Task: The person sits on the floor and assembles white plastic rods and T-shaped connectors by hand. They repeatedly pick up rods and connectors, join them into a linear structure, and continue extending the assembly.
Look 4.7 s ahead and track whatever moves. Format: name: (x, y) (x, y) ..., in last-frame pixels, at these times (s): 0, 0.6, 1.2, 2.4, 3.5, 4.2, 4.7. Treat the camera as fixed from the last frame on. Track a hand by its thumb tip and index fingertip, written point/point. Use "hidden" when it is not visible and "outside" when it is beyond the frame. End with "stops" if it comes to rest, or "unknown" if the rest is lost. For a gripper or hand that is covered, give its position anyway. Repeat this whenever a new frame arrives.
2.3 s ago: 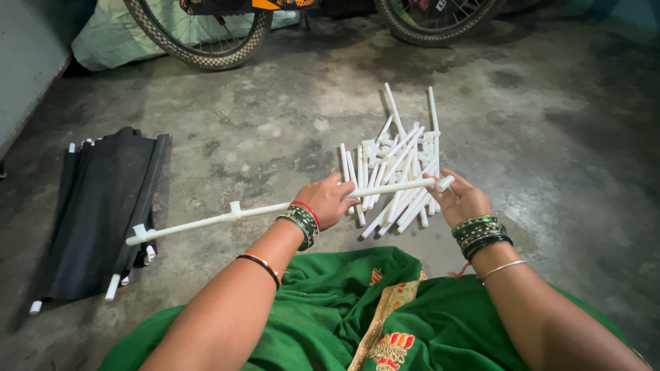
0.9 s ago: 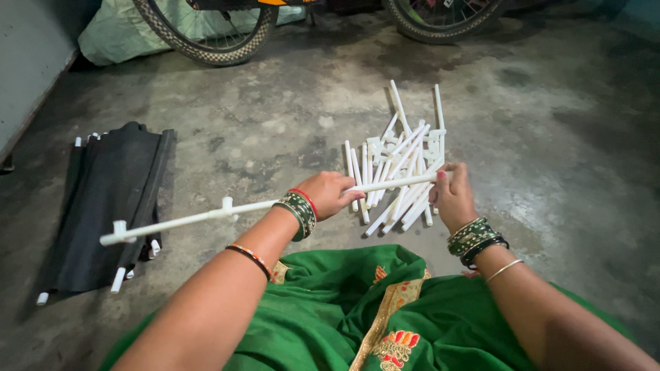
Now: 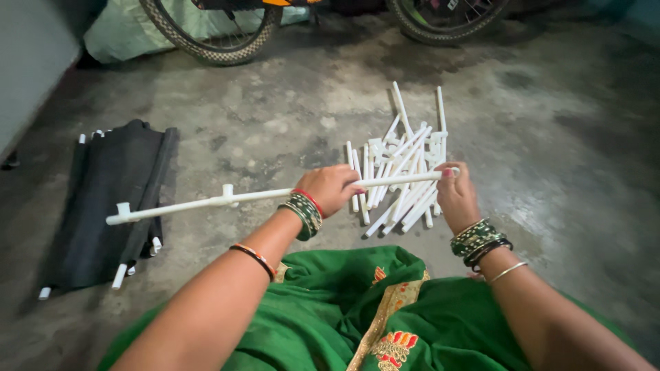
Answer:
long white rod assembly with connectors: (284, 193) (284, 190) (293, 195) (264, 202) (258, 203) (271, 210) (263, 201)
white plastic T-connector: (450, 173) (444, 177) (449, 173) (440, 195) (431, 198) (437, 193) (439, 193)
left hand: (361, 191)/(353, 185) (359, 193)/(352, 186) (364, 194)/(358, 187) (379, 207)/(362, 202) stops
right hand: (445, 168)/(438, 170) (440, 173)/(437, 182) (445, 169)/(439, 170) (452, 172)/(439, 191) (438, 176)/(425, 197) (445, 172)/(432, 187) (445, 171)/(438, 188)

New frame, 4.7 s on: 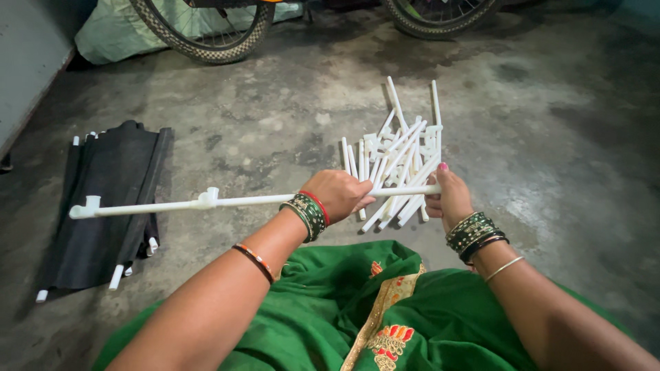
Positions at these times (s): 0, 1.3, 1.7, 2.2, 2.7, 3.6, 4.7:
long white rod assembly with connectors: (260, 200) (306, 182) (313, 191) (322, 204) (325, 210) (331, 191) (279, 188)
white plastic T-connector: (435, 188) (475, 163) (481, 168) (492, 173) (493, 171) (493, 181) (393, 169)
left hand: (372, 201)/(357, 194) (372, 182)/(354, 180) (385, 191)/(371, 159) (390, 187)/(377, 185) (393, 185)/(382, 191) (380, 207)/(388, 169) (314, 183)/(323, 180)
right hand: (441, 166)/(434, 183) (468, 160)/(458, 166) (420, 172)/(407, 179) (479, 155)/(462, 184) (477, 154)/(464, 185) (489, 167)/(456, 181) (380, 212)/(373, 193)

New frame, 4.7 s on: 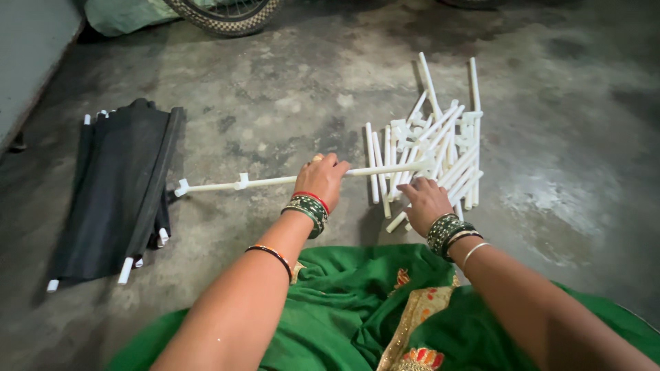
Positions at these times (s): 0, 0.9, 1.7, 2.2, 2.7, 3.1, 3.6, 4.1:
long white rod assembly with connectors: (296, 179) (294, 167) (294, 177) (286, 191) (279, 191) stops
white plastic T-connector: (425, 163) (413, 137) (422, 167) (418, 177) (409, 181) (409, 178) (413, 178) (415, 181)
short white plastic rod: hidden (476, 129) (491, 191) (490, 188) (480, 187) (485, 185) (489, 183) (494, 186)
left hand: (335, 175)/(344, 172) (327, 163)/(336, 154) (337, 176)/(362, 157) (358, 191)/(376, 167) (400, 187)/(403, 168) (399, 185)/(387, 184) (403, 182)/(392, 184) (405, 185)/(392, 189)
right hand: (406, 208)/(399, 187) (521, 122)/(523, 118) (440, 177)/(445, 165) (437, 184)/(437, 175) (427, 189)/(426, 180) (434, 187)/(432, 178) (438, 185)/(436, 177) (433, 186)/(437, 179)

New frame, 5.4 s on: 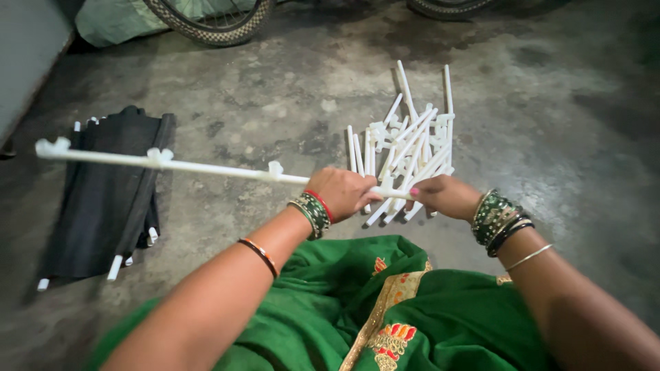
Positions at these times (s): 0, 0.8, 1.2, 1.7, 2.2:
long white rod assembly with connectors: (222, 170) (210, 156) (245, 198) (218, 168) (240, 177)
short white plastic rod: (431, 200) (432, 199) (448, 177) (448, 189) (449, 184)
right hand: (403, 193)/(401, 207) (405, 193)/(404, 193) (409, 185)/(415, 178) stops

